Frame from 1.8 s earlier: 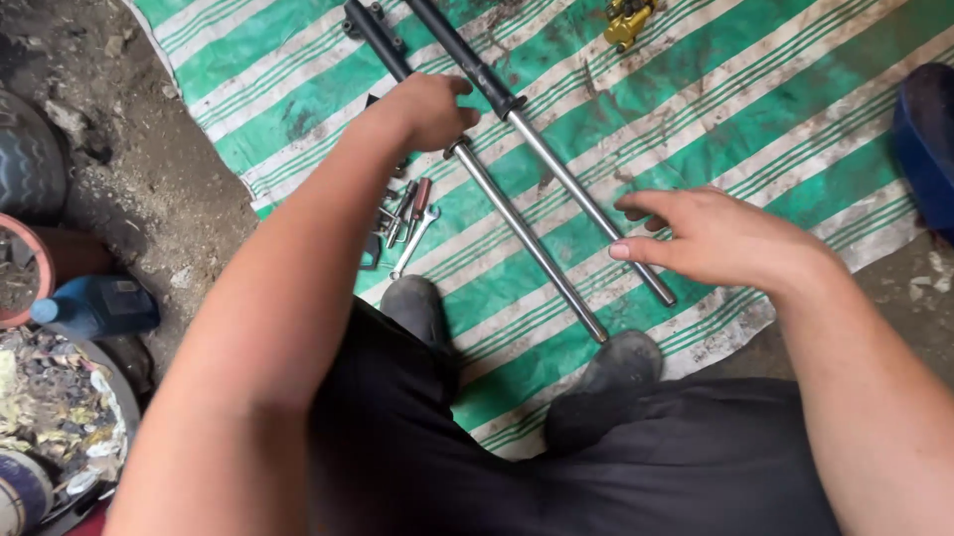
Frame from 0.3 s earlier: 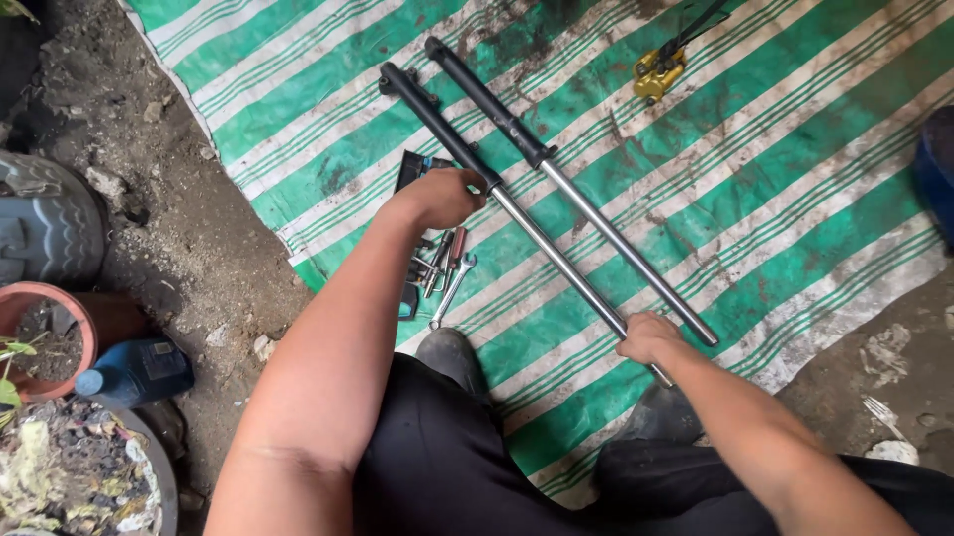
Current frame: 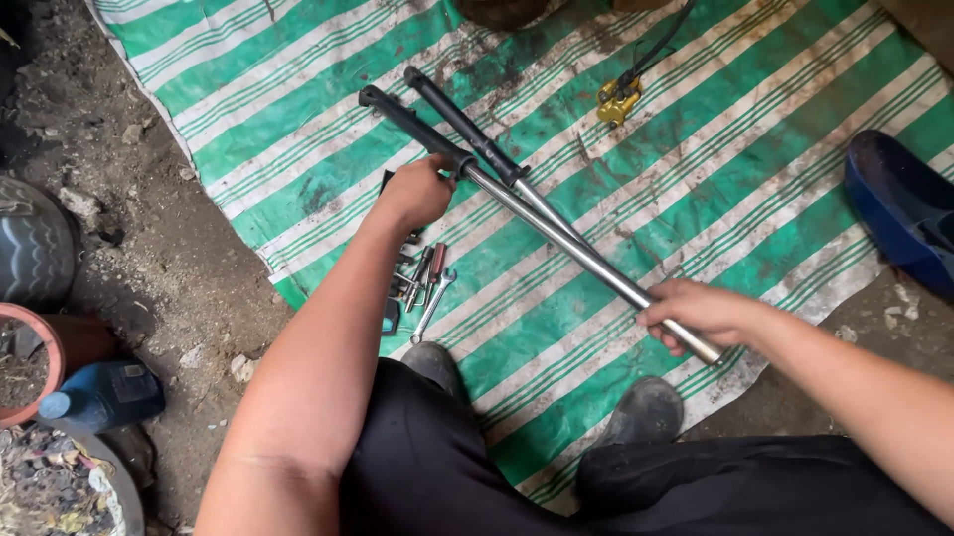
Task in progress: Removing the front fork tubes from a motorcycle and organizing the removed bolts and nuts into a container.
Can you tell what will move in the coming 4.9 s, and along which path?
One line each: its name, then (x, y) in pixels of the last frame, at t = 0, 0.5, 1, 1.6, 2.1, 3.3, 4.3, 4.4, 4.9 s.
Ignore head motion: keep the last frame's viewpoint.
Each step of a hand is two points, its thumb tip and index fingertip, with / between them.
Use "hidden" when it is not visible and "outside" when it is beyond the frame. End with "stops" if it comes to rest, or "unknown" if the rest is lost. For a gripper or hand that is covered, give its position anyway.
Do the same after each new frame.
fork tube with caliper mounting lugs: (507, 198) (502, 157) (489, 151) (479, 150) (467, 159) (418, 75) (411, 176) (451, 197) (473, 228)
left hand: (453, 182)/(455, 172) (447, 232)/(461, 219) (482, 226)/(478, 211) (465, 234)/(455, 218) (465, 233)/(455, 216) (404, 67)/(397, 92) (313, 64)/(337, 84) (367, 109)/(377, 114) (443, 194)/(440, 197)
right hand: (640, 315)/(642, 318) (798, 195)/(663, 214) (817, 174)/(632, 196) (710, 300)/(636, 220) (706, 262)/(633, 239) (695, 340)/(597, 272) (733, 382)/(719, 373) (714, 387)/(714, 374) (603, 395)/(614, 379)

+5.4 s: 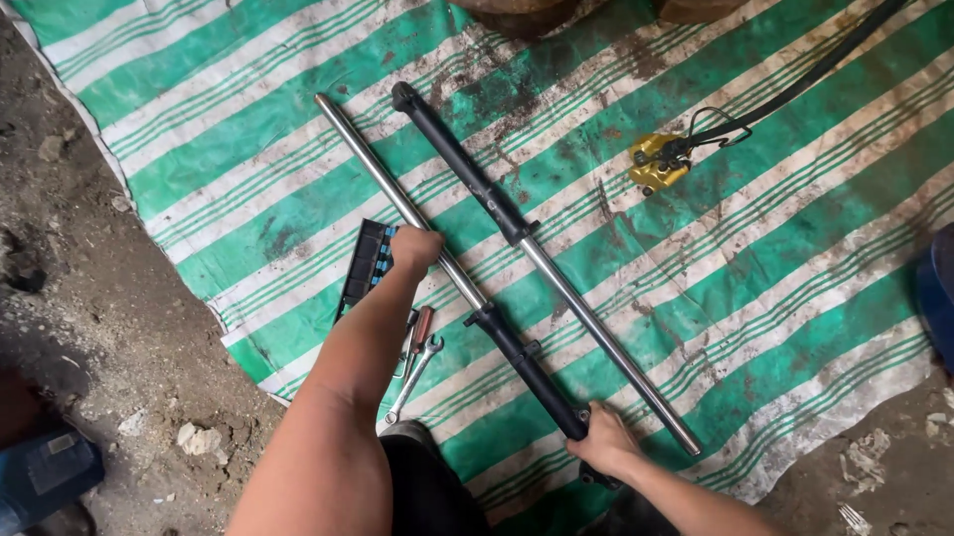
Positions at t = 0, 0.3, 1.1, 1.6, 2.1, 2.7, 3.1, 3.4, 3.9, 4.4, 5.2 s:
fork tube with caliper mounting lugs: (459, 277) (464, 274) (480, 283) (477, 291) stops
fork tube with plain black lower leg: (534, 253) (534, 253) (552, 259) (546, 261) (540, 257) (683, 58) (474, 165) (518, 262) (525, 242) (518, 245) (516, 246)
left hand: (435, 238)/(428, 245) (442, 235)/(423, 232) (488, 281)/(482, 264) (524, 325)/(522, 305) (533, 327)/(533, 299) (652, 158)/(626, 152) outside/(333, 18) (462, 196)/(458, 196) (496, 208)/(488, 192) (494, 225)/(480, 207) (650, 297)/(649, 312)
right hand: (570, 441)/(587, 420) (561, 439)/(582, 414) (647, 390)/(666, 377) (651, 384)/(670, 370) (650, 384)/(657, 366) (763, 487)/(745, 427) (694, 380)/(711, 338) (713, 433)/(701, 407) (647, 408)/(645, 391) (621, 383)/(636, 365) (749, 326)/(758, 309)

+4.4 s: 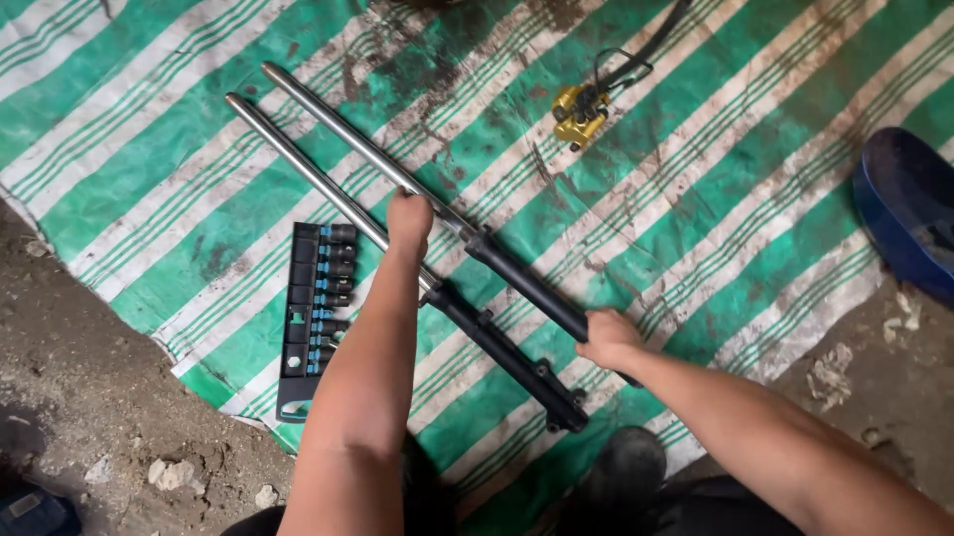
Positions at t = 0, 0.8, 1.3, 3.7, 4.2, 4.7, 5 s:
left hand: (422, 203)/(409, 185) (580, 261)/(588, 274) (739, 347)/(718, 280) unknown
right hand: (573, 347)/(588, 328) (670, 281)/(684, 260) (776, 329)/(729, 278) (694, 427)/(694, 370) (690, 439)/(692, 380) outside outside

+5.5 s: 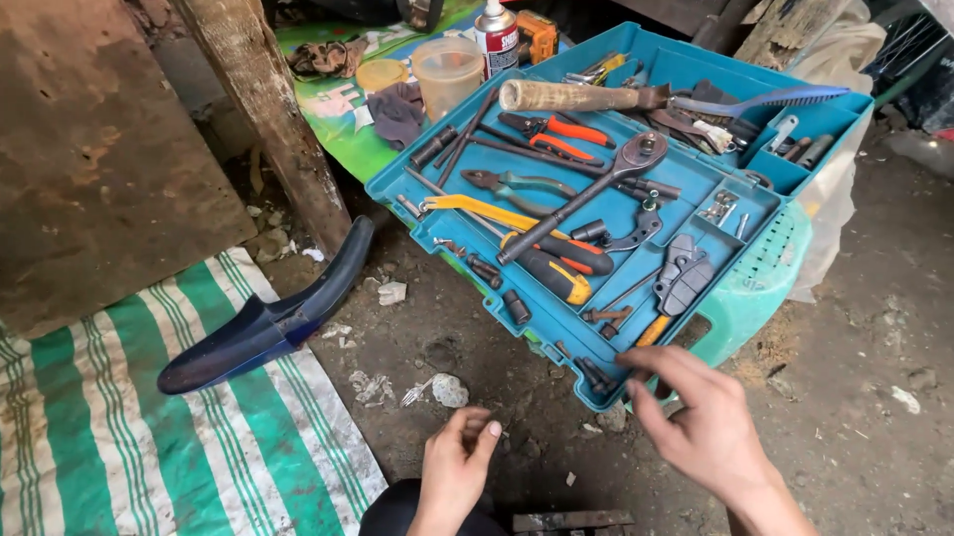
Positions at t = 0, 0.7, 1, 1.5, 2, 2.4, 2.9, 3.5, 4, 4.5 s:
hex key: (634, 289) (634, 289) (634, 289) (634, 289) (634, 289) (634, 289) (426, 409) outside outside outside
left hand: (492, 430)/(486, 420) (507, 434)/(501, 420) (453, 437)/(438, 410) outside/(246, 531) outside/(333, 510) outside/(345, 505) outside/(357, 519) outside outside outside
right hand: (636, 389)/(621, 359) (684, 343)/(684, 313) (482, 506)/(469, 478) outside outside/(343, 510) (567, 373)/(547, 356) (615, 276)/(605, 269) (197, 487)/(177, 457) outside outside

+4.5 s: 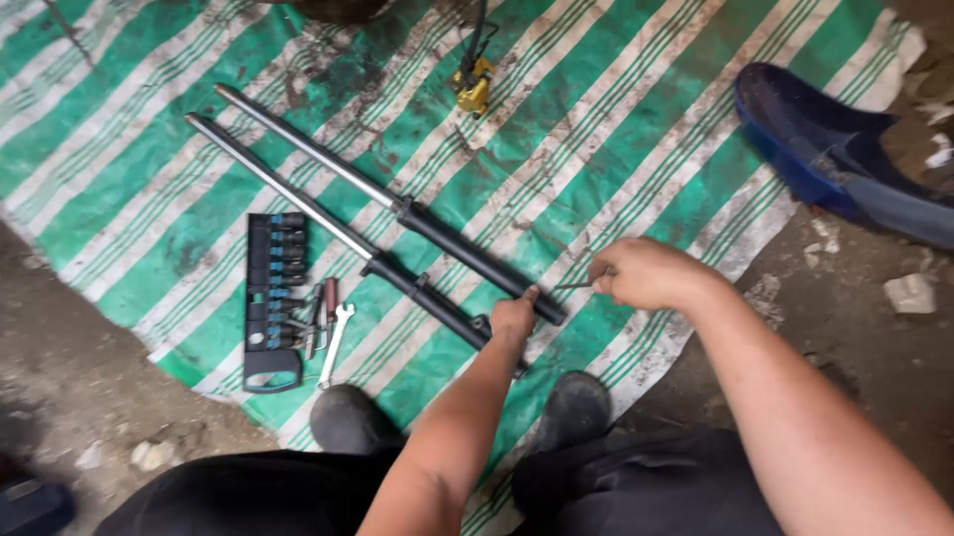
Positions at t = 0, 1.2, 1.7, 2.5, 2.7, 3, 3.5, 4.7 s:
fork tube with plain black lower leg: (388, 199) (320, 207) (301, 217) (310, 202) (309, 203) (318, 203) (352, 217) (374, 227)
hex key: (581, 283) (550, 458) (511, 459) (536, 415) (528, 389) (568, 387) (634, 384) (605, 325)
left hand: (534, 290)/(521, 315) (390, 252)/(416, 259) (385, 263)/(410, 270) (431, 248)/(453, 250) (432, 244)/(453, 247) (446, 247)/(464, 254) (506, 287)/(514, 295) (526, 315)/(510, 330)
right hand: (602, 287)/(598, 293) (613, 460)/(578, 416) (567, 457)/(541, 413) (554, 394)/(529, 373) (557, 379)/(531, 356) (544, 396)/(524, 376) (677, 393)/(659, 365) (635, 346)/(621, 341)

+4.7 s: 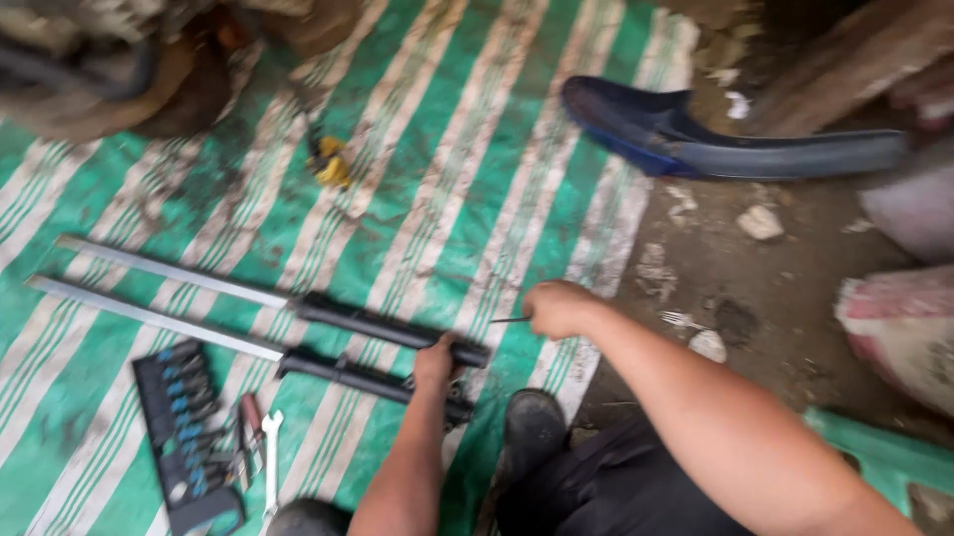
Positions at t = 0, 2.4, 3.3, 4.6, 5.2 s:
fork tube with plain black lower leg: (276, 301) (216, 295) stops
hex key: (513, 319) (310, 277) hidden (297, 416) (269, 404)
left hand: (452, 333)/(444, 352) (295, 325)/(319, 322) (320, 374)/(304, 380) (322, 430)/(317, 421) (277, 427)/(288, 409)

